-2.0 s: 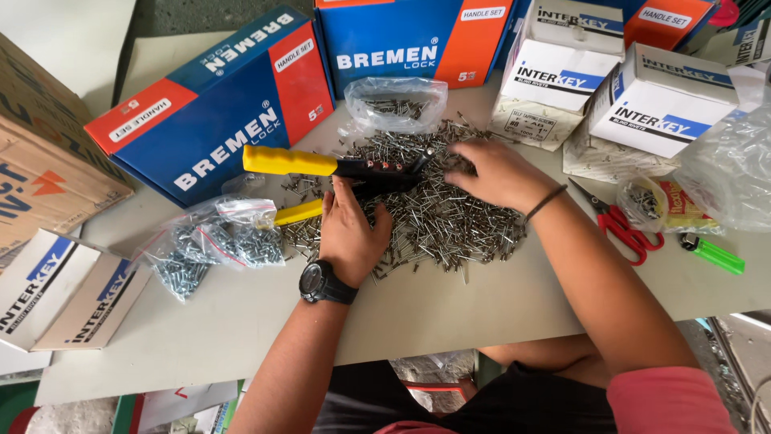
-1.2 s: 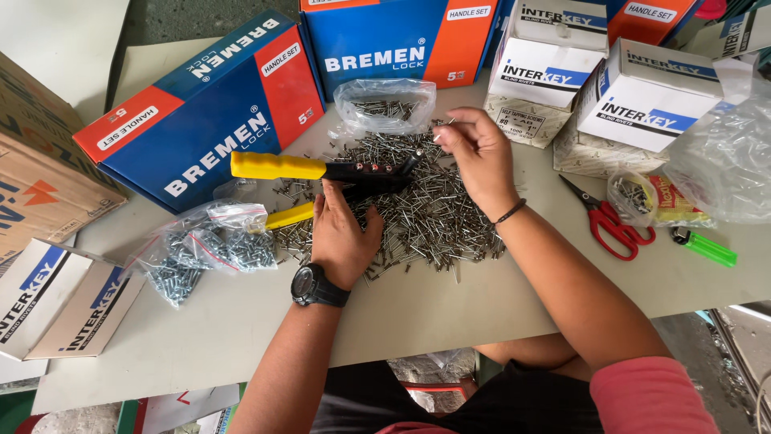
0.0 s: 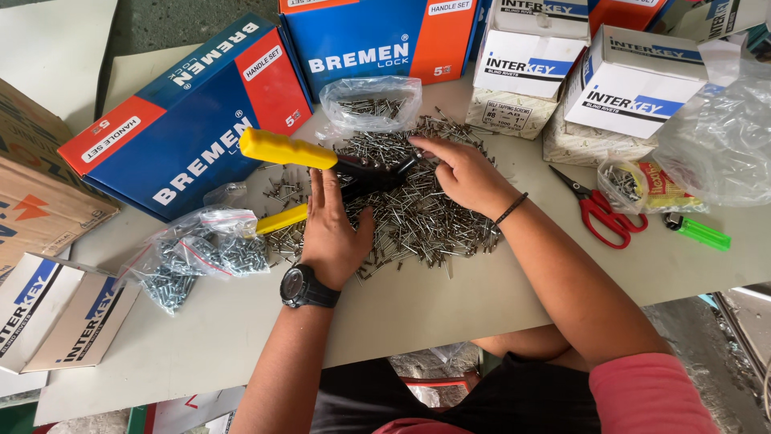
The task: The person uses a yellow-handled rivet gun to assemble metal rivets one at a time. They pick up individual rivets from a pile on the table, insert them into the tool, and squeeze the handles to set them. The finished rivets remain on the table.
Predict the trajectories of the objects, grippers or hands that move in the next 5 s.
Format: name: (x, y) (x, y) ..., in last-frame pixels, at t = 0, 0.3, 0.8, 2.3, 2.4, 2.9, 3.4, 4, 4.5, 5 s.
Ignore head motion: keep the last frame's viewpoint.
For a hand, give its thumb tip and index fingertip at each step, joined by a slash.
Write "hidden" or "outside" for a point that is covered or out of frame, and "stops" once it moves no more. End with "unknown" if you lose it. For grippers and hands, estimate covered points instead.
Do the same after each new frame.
yellow-handled rivet gun: (340, 170) (323, 176) (334, 171) (320, 177) (320, 176) (342, 170) (329, 174) stops
metal rivet: (420, 154) (412, 152) (417, 149) (407, 145) (409, 144) (420, 152) (414, 150) hidden hidden hidden
left hand: (365, 211)/(321, 156) (367, 212)/(316, 166) (368, 211)/(322, 156) (364, 211)/(317, 173) (364, 210)/(318, 173) (372, 214)/(326, 157) (371, 214)/(321, 171) stops
right hand: (447, 166)/(414, 136) (457, 148)/(434, 121) (430, 138)/(425, 134) (416, 142)/(413, 133) (428, 147)/(412, 133) (455, 151)/(424, 142) (423, 150)/(410, 139) (479, 60)/(477, 50) (423, 188)/(424, 180) (455, 127)/(452, 122)

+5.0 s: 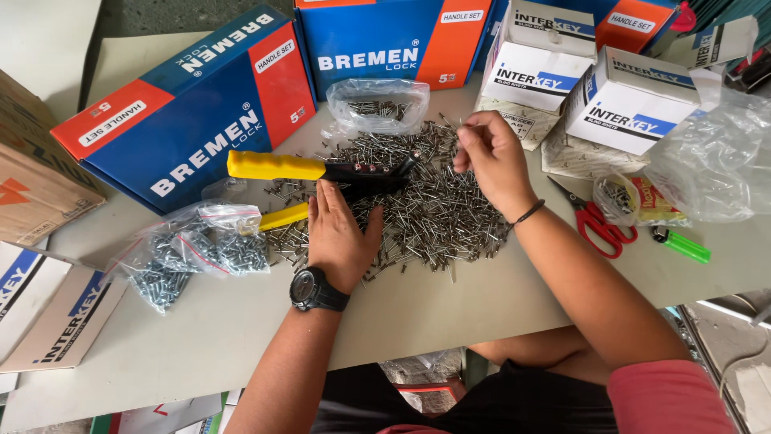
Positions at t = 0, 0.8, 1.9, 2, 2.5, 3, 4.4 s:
yellow-handled rivet gun: (331, 175) (329, 176) (353, 172) (353, 171) (330, 177) (347, 174) (329, 177)
metal rivet: (463, 130) (421, 150) (432, 157) (432, 157) (421, 156) (431, 157) hidden
left hand: (379, 213)/(325, 174) (378, 213)/(324, 176) (374, 223)/(338, 158) (371, 224)/(337, 156) (377, 217)/(325, 174) (385, 223)/(342, 161) (386, 215)/(334, 180)
right hand: (465, 133)/(462, 128) (435, 139)/(430, 127) (462, 151)/(438, 152) (461, 150)/(439, 154) (452, 159)/(430, 143) (454, 157)/(432, 142) (439, 181)/(438, 180)

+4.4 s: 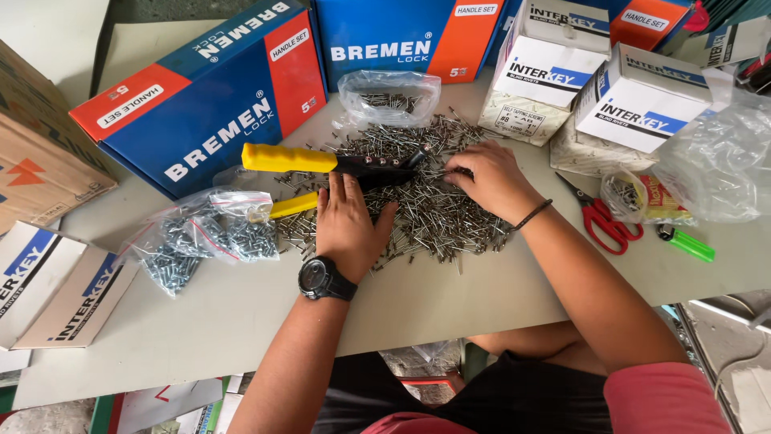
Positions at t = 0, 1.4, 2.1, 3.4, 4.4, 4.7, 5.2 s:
yellow-handled rivet gun: (341, 166) (345, 169) (344, 169) (359, 159) (353, 162) (362, 157) (341, 166)
metal rivet: (445, 172) (431, 144) (432, 147) (435, 150) (436, 148) hidden hidden
left hand: (397, 206)/(346, 170) (384, 202)/(321, 162) (380, 203)/(327, 166) (375, 210)/(354, 154) (365, 216)/(345, 164) (366, 213)/(356, 157) (372, 210)/(340, 169)
right hand: (449, 174)/(448, 173) (453, 182)/(445, 126) (443, 180)/(455, 120) (449, 190)/(443, 132) (443, 143)/(436, 141) (503, 90)/(495, 87) (444, 176)/(439, 154)

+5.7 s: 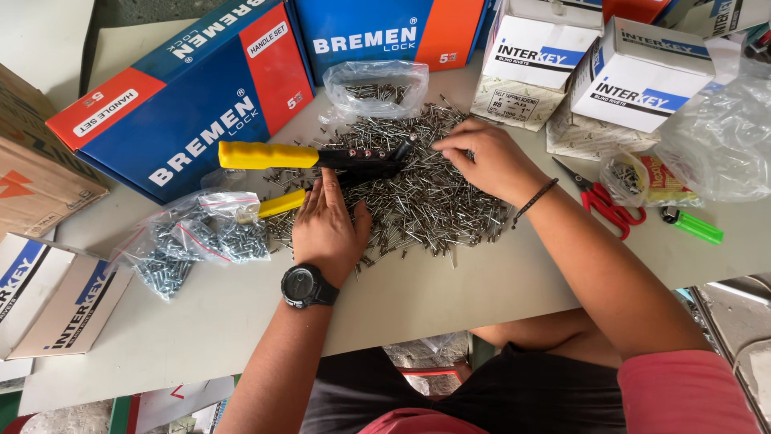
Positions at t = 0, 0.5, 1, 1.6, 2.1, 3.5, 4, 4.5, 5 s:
yellow-handled rivet gun: (324, 163) (323, 162) (325, 163) (346, 155) (325, 163) (318, 161) (322, 167) (321, 168) (348, 160)
metal rivet: (434, 149) (420, 129) (418, 133) (429, 139) (418, 137) hidden hidden hidden hidden
metal rivet: hidden hidden hidden hidden hidden hidden (422, 116) (411, 141) (435, 142)
left hand: (360, 205)/(322, 164) (358, 205)/(321, 161) (358, 206)/(315, 167) (359, 209)/(325, 148) (351, 206)/(313, 165) (347, 202)/(302, 159) (350, 204)/(305, 165) (349, 202)/(307, 165) (363, 197)/(322, 148)
right hand: (446, 147)/(437, 145) (440, 116)/(429, 115) (436, 136)/(446, 85) (449, 164)/(431, 124) (432, 140)/(419, 128) (442, 158)/(439, 158) (423, 119)/(428, 104) (420, 137)/(420, 127) (461, 129)/(440, 134)

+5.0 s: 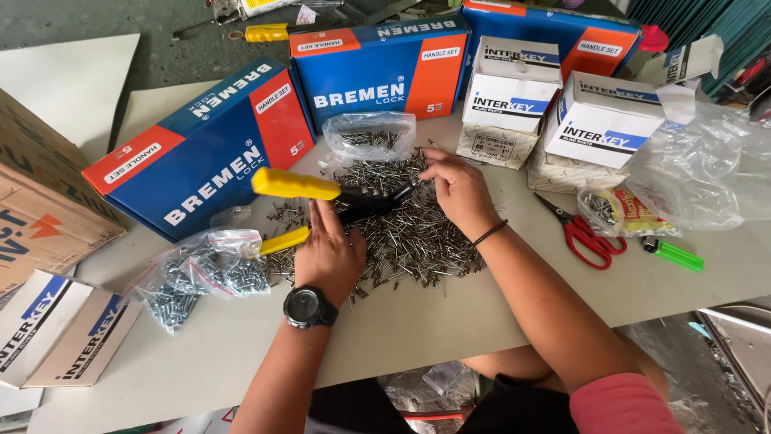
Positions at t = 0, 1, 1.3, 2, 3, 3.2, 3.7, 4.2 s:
yellow-handled rivet gun: (341, 200) (335, 194) (322, 199) (313, 203) (315, 203) (316, 203) (314, 202) (332, 197)
metal rivet: (419, 182) (414, 180) (507, 100) hidden hidden hidden hidden hidden
metal rivet: hidden hidden hidden hidden (419, 158) (414, 155) (399, 177) (417, 178)
left hand: (355, 233)/(317, 190) (352, 230)/(314, 180) (344, 236)/(305, 195) (339, 239)/(300, 204) (350, 235)/(312, 204) (350, 238)/(314, 205) (351, 239)/(311, 202) (342, 236)/(321, 195)
right hand: (442, 170)/(423, 175) (425, 169)/(420, 169) (520, 103)/(517, 96) (408, 204)/(407, 203) (425, 167)/(416, 144) (412, 166)/(415, 143) (405, 175)/(404, 169) (447, 174)/(424, 174)

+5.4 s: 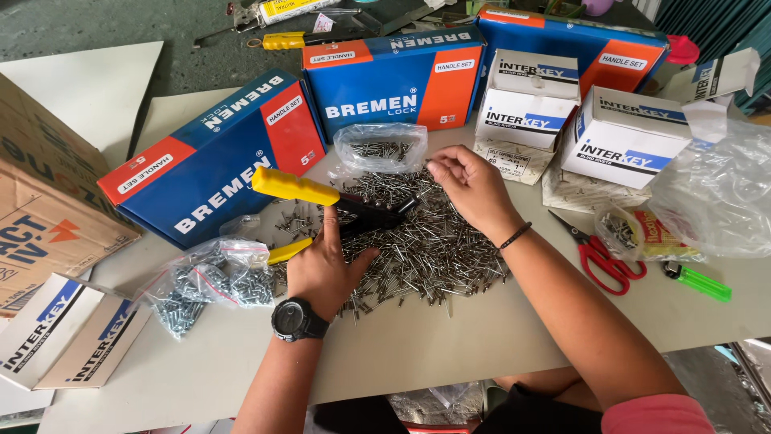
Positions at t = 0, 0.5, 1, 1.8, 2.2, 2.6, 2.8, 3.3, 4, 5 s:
yellow-handled rivet gun: (341, 205) (341, 206) (341, 206) (321, 201) (364, 203) (315, 201) (332, 198) (316, 210) (315, 209) (323, 205)
metal rivet: (429, 162) (436, 138) (422, 189) hidden hidden hidden hidden hidden hidden hidden
metal rivet: hidden hidden hidden hidden hidden hidden hidden (399, 177) (395, 186) (401, 194)
left hand: (374, 255)/(325, 202) (371, 254)/(325, 201) (370, 256)/(326, 202) (364, 236)/(316, 203) (372, 237)/(341, 220) (362, 236)/(313, 200) (369, 234)/(322, 197) (358, 247)/(308, 213) (346, 249)/(307, 212) (335, 255)/(315, 204)
right hand: (432, 165)/(433, 159) (438, 146)/(437, 141) (434, 181)/(432, 183) (429, 237)/(430, 221) (433, 225)/(428, 227) (400, 183)/(404, 175) (430, 156)/(438, 129) (402, 175)/(410, 163) (426, 202)/(402, 181) (407, 190)/(406, 186)

